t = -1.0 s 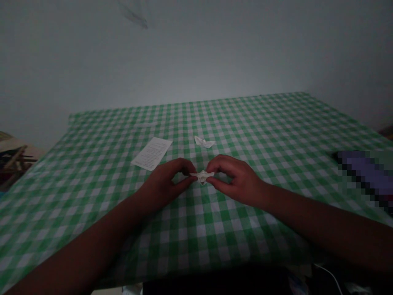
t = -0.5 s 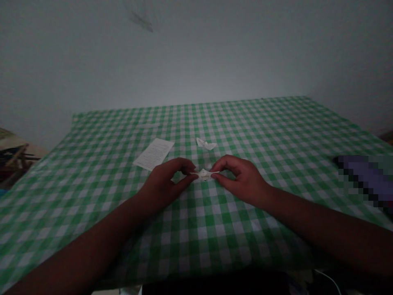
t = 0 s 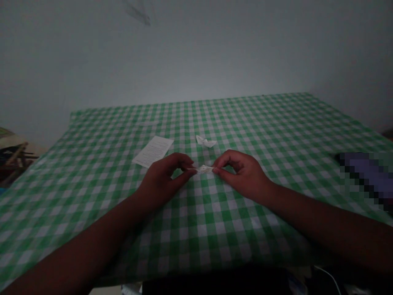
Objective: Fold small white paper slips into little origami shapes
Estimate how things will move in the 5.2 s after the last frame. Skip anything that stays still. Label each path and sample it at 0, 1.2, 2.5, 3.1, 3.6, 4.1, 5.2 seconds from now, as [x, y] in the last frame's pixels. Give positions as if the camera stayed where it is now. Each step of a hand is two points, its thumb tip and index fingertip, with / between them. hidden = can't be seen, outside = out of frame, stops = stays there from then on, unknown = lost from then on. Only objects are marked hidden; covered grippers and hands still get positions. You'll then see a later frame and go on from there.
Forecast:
left hand: [194, 174]/[192, 166] [193, 181]/[198, 180] [193, 190]/[203, 179] [195, 194]/[204, 185] [196, 193]/[210, 180] [195, 191]/[211, 177] [196, 190]/[211, 178]
right hand: [214, 172]/[218, 171] [216, 175]/[207, 176] [215, 188]/[205, 177] [221, 181]/[217, 174] [219, 181]/[213, 176] [220, 177]/[214, 175] [223, 167]/[222, 166]

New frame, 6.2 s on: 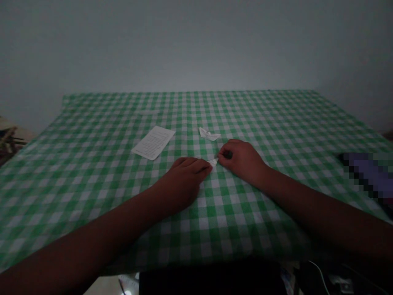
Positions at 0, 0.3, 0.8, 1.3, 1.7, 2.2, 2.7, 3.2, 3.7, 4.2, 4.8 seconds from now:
folded white paper boat: [212, 163] [213, 164] [207, 166] [205, 171] [208, 173] [211, 171] [211, 170] [208, 178] [211, 179] [213, 176] [213, 180]
left hand: [197, 183]/[213, 171] [197, 183]/[213, 172] [196, 183]/[209, 176] [201, 177]/[207, 170] [204, 180]/[210, 171] [206, 180]/[211, 178] [205, 180]/[213, 177] [200, 185]/[210, 183] [209, 182]/[207, 184] [206, 189]/[210, 187] [204, 191]/[211, 186]
right hand: [220, 156]/[221, 160] [218, 161]/[219, 164] [223, 154]/[223, 157] [208, 174]/[208, 173] [211, 176]/[213, 176] [215, 167]/[217, 169] [219, 160]/[222, 164] [217, 170]/[215, 173] [215, 180]/[216, 182] [218, 179]/[219, 182] [218, 182]/[220, 185]

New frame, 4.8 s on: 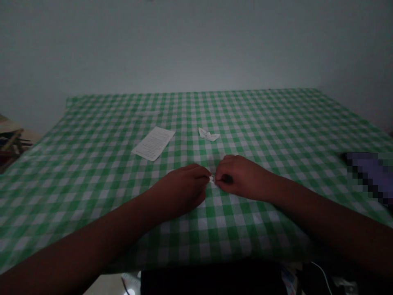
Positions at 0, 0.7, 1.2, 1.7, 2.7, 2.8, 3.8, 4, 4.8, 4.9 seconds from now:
folded white paper boat: [212, 179] [211, 178] [212, 177] [211, 179] [207, 175] [207, 176] [207, 174] [208, 175] [215, 172] [216, 177]
left hand: [203, 190]/[210, 185] [202, 190]/[209, 185] [201, 189]/[210, 184] [201, 181]/[210, 180] [197, 178]/[209, 177] [198, 181]/[208, 177] [200, 181]/[207, 182] [203, 180]/[210, 180] [199, 174]/[205, 164] [203, 179]/[209, 169]
right hand: [217, 181]/[219, 183] [216, 180]/[216, 182] [217, 181]/[216, 184] [221, 188]/[225, 192] [214, 174]/[210, 176] [215, 176]/[210, 178] [211, 179]/[209, 177] [213, 176]/[211, 175] [217, 171]/[219, 174] [218, 176]/[218, 177]

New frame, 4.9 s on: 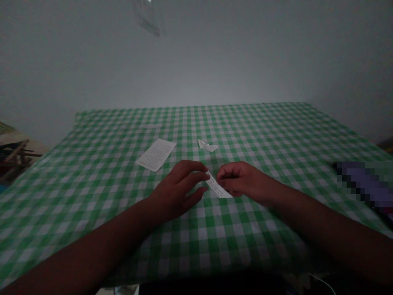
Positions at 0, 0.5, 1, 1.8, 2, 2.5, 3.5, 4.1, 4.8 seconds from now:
folded white paper boat: [216, 187] [217, 193] [217, 196] [214, 184] [211, 180] [208, 181] [210, 181] [211, 185] [211, 186]
left hand: [204, 188]/[209, 179] [206, 195]/[215, 188] [207, 196]/[216, 190] [210, 190]/[211, 181] [207, 185]/[208, 179] [208, 188]/[207, 178] [209, 190]/[209, 182] [211, 199]/[216, 173] [214, 201]/[216, 175]
right hand: [218, 185]/[218, 187] [217, 191]/[218, 192] [216, 192]/[216, 192] [214, 183]/[216, 178] [222, 182]/[220, 183] [210, 187]/[209, 185] [209, 186]/[211, 185] [213, 182]/[213, 178] [212, 184]/[210, 184]

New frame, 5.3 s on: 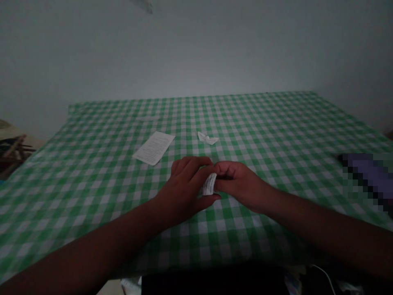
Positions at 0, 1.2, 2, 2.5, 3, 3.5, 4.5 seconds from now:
folded white paper boat: [210, 183] [211, 174] [209, 175] [207, 171] [207, 170] [212, 158] [218, 153]
left hand: [216, 196]/[217, 172] [211, 186]/[216, 174] [205, 180]/[206, 179] [203, 180]/[209, 175] [205, 181]/[209, 176] [199, 166]/[201, 161] [204, 142]/[205, 139]
right hand: [208, 185]/[208, 182] [213, 178]/[216, 179] [212, 178]/[211, 179] [210, 187]/[207, 170] [210, 186]/[208, 172] [213, 172]/[213, 159] [219, 165]/[218, 152]

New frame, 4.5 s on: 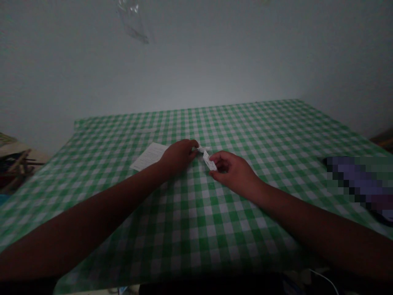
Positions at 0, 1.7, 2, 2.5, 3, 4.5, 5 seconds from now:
folded white paper boat: [209, 161] [203, 172] [202, 174] [202, 178] stops
folded white paper boat: [200, 149] [199, 179] [199, 181] [198, 181] [198, 181] [201, 183] [202, 181]
left hand: [197, 151]/[199, 149] [197, 185]/[198, 168] [197, 187]/[200, 168] [197, 187]/[201, 172] [196, 186]/[202, 177] [198, 188]/[199, 188] [195, 187]/[198, 186]
right hand: [210, 173]/[209, 161] [210, 177]/[203, 175] [210, 181]/[202, 180] [211, 183]/[202, 183] [209, 182]/[204, 183] [208, 186]/[204, 186] [209, 183]/[205, 180]

